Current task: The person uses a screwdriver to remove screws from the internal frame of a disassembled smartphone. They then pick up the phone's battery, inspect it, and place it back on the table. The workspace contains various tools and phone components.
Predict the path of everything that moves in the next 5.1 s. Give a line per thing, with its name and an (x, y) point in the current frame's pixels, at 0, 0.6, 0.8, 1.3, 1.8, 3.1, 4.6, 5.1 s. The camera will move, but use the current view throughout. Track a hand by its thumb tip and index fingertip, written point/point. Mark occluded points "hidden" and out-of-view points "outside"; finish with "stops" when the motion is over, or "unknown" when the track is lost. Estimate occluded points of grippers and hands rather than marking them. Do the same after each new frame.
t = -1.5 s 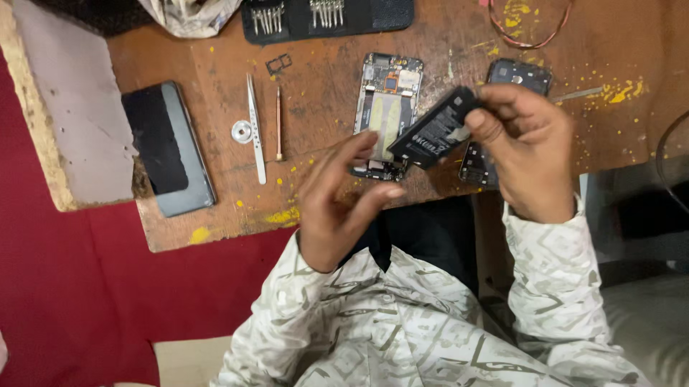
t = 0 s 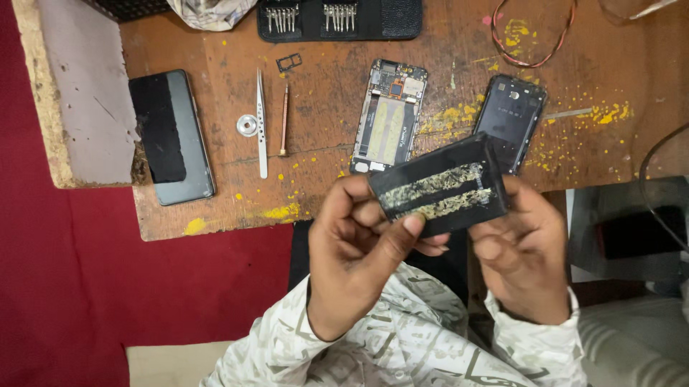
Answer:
black phone battery: (439, 188) (437, 223) (443, 215) (442, 223) (453, 221) (439, 227) (438, 116) (419, 129)
left hand: (408, 225)/(394, 195) (420, 230)/(420, 209) (419, 230)/(424, 201) (425, 220)/(410, 233) (435, 239)/(443, 211) (456, 243)/(435, 229) (390, 189)/(387, 170) (393, 185)/(385, 160)
right hand: (488, 242)/(475, 184) (458, 226)/(480, 172) (448, 231)/(468, 204) (449, 232)/(459, 216) (487, 209)/(480, 211) (472, 238)/(462, 223) (462, 122)/(453, 115) (433, 144)/(440, 125)

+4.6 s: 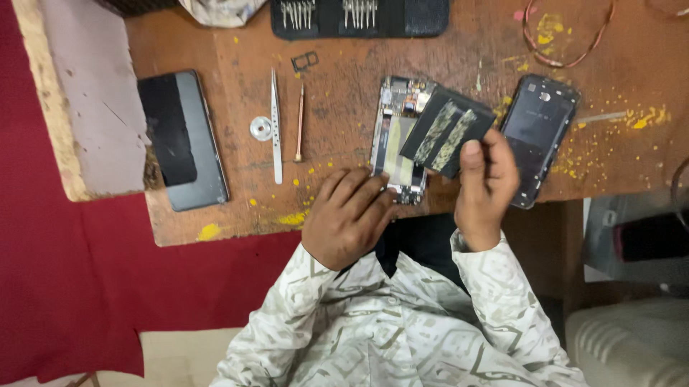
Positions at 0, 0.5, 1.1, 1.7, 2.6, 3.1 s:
black phone battery: (447, 132) (426, 144) (425, 184) (437, 200) (431, 223) (428, 229)
left hand: (393, 209)/(391, 190) (396, 206)/(389, 182) (391, 204)/(384, 184) (424, 257)/(392, 218) (398, 206)/(407, 190) (393, 209)/(405, 204)
right hand: (473, 141)/(464, 131) (441, 161)/(449, 140) (439, 193)/(451, 163) (451, 206)/(452, 183) (448, 223)/(451, 199) (446, 227)/(447, 203)

